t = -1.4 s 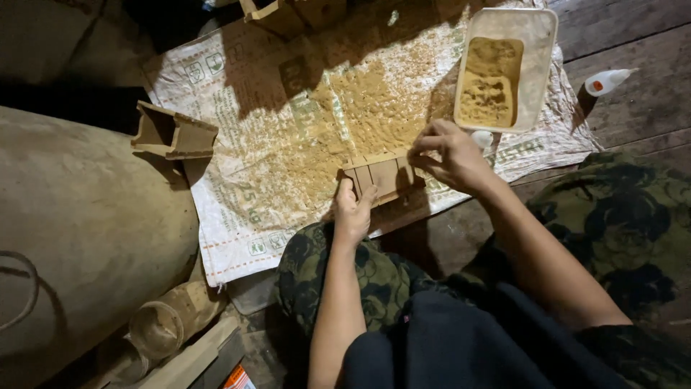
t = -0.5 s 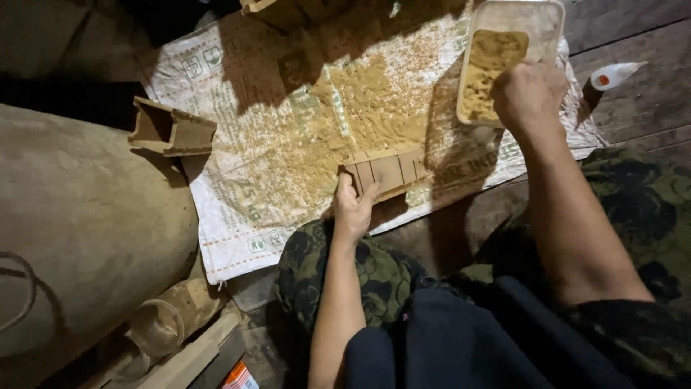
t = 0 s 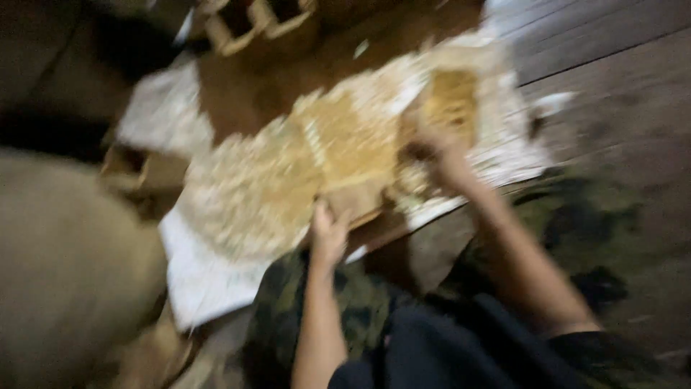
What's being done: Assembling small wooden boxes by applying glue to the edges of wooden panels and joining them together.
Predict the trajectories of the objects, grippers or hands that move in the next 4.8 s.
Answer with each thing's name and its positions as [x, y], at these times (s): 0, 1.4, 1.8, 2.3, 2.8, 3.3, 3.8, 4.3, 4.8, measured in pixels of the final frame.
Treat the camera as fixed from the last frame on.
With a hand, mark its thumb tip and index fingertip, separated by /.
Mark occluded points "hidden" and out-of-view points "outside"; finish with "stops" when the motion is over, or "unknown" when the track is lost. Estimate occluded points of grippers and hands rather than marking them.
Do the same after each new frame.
right hand: [421, 144]/[418, 146] [369, 184]/[366, 176] [384, 157]/[382, 155] [448, 115]/[459, 119] [362, 182]/[360, 177] [408, 132]/[411, 126] [441, 114]/[444, 118] [357, 186]/[351, 178] [350, 172]/[348, 163]

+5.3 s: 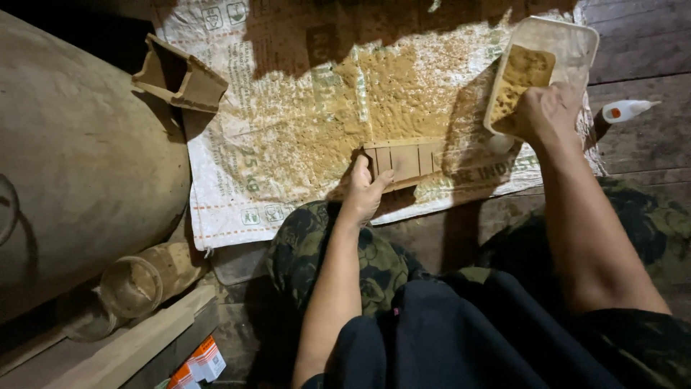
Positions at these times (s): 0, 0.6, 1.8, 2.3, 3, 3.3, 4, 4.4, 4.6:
left hand: [391, 172]/[381, 165] [398, 169]/[389, 151] [393, 170]/[372, 149] [384, 179]/[385, 164] [393, 177]/[389, 157] [394, 170]/[385, 161] [391, 172]/[387, 158] [388, 181]/[384, 158] [386, 183]/[386, 151]
right hand: [501, 126]/[530, 110] [397, 139]/[397, 137] [521, 99]/[533, 102] [387, 139]/[386, 135] [400, 122]/[400, 120] [526, 100]/[538, 105] [393, 140]/[395, 138] [382, 137]/[389, 124] [382, 138]/[386, 126]

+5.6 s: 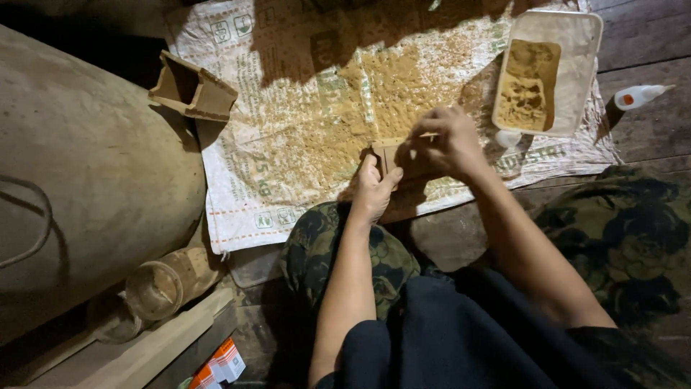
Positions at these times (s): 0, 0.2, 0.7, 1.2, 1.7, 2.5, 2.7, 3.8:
clear plastic tub of sawdust: [546, 73] [546, 73] [546, 73] [546, 73] [546, 73] [546, 73] [546, 73] [578, 77]
right hand: [419, 142]/[413, 139] [403, 136]/[403, 133] [412, 126]/[416, 125] [514, 118]/[527, 105] [442, 141]/[444, 136] [521, 99]/[525, 109] [503, 122]/[524, 118] [519, 76]/[524, 72]

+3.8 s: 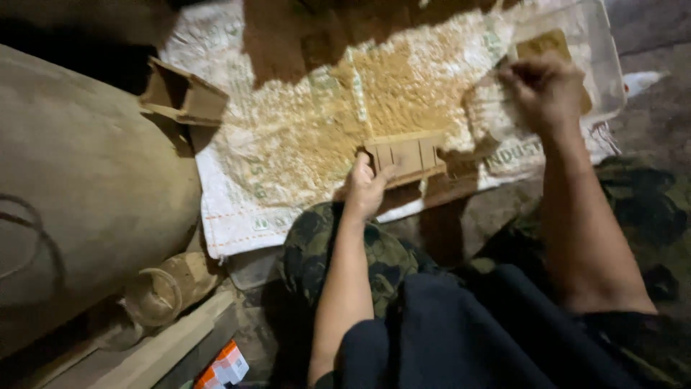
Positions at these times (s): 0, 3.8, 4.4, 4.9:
small grooved wooden box: [405, 158] [421, 157] hidden hidden
small white glue bottle: hidden [522, 144] [542, 121] [539, 126]
left hand: [392, 167]/[384, 149] [379, 168]/[407, 157] unknown
right hand: [509, 64]/[514, 59] [515, 162]/[521, 127] [528, 135]/[538, 110] [522, 134]/[532, 110]

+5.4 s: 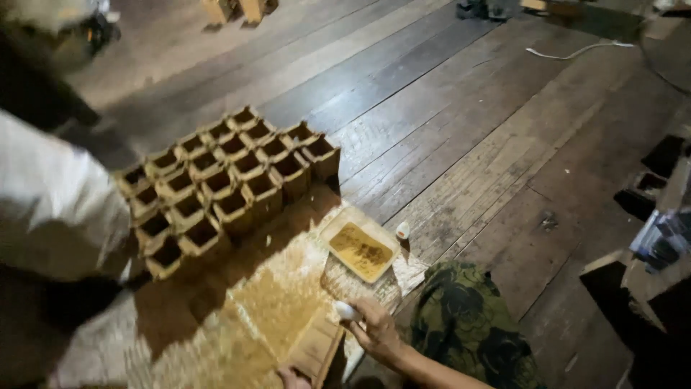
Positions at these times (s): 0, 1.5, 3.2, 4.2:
small white glue bottle: [345, 311] [297, 371] [312, 334] [299, 362]
right hand: [346, 322]/[347, 303] [304, 369]/[297, 364] [325, 328]/[321, 321] [306, 362]/[299, 355]

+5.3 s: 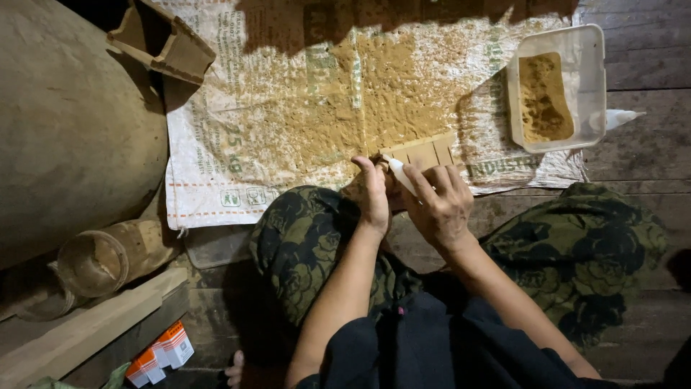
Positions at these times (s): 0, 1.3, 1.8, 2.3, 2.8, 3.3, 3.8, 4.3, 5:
small grooved wooden box: [419, 159] [418, 162] [417, 166] [414, 169] [411, 170] [405, 170] stops
small white glue bottle: [401, 173] [405, 171] [413, 172] [422, 171] [428, 169] [436, 167] [440, 166] [444, 165] [462, 159]
left hand: [353, 155]/[400, 154] [353, 165]/[388, 157] [347, 163]/[383, 182] [346, 165]/[383, 179] [344, 164]/[382, 178] [341, 164]/[381, 179] [340, 162]/[373, 180] [339, 163]/[377, 177] [338, 162]/[378, 170]
right hand: [407, 177]/[406, 171] [407, 175]/[411, 169] [415, 173]/[418, 170] [424, 171]/[426, 168] [431, 170]/[433, 166] [436, 168]/[438, 163] [441, 166]/[444, 163] [441, 162]/[449, 161] [464, 161]/[468, 156]

